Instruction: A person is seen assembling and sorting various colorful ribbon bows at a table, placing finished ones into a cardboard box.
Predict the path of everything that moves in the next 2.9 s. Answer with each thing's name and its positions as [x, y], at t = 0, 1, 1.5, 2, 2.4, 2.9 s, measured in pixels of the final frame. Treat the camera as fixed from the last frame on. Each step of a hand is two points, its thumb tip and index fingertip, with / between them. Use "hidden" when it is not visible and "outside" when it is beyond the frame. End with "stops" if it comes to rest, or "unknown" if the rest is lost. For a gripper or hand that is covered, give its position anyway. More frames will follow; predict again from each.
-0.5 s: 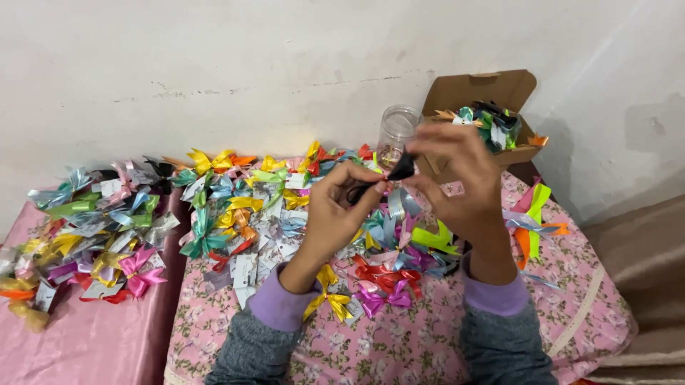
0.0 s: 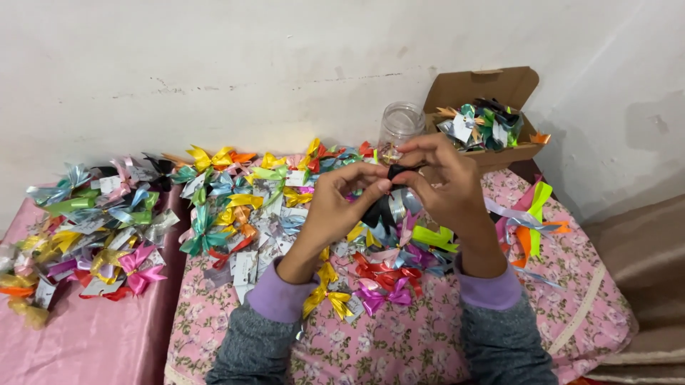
black ribbon bow: [390, 178] [378, 179] [387, 178] [383, 171] [377, 167] [377, 166]
left hand: [390, 183]/[389, 168] [373, 174]/[374, 171] [392, 188]/[385, 179] [380, 176]/[382, 167] [373, 171]/[370, 158] [372, 171]/[369, 161]
right hand: [390, 174]/[399, 148] [392, 193]/[381, 143] [396, 171]/[397, 164] [394, 162]/[403, 138] [379, 163]/[386, 171] [375, 171]/[378, 167]

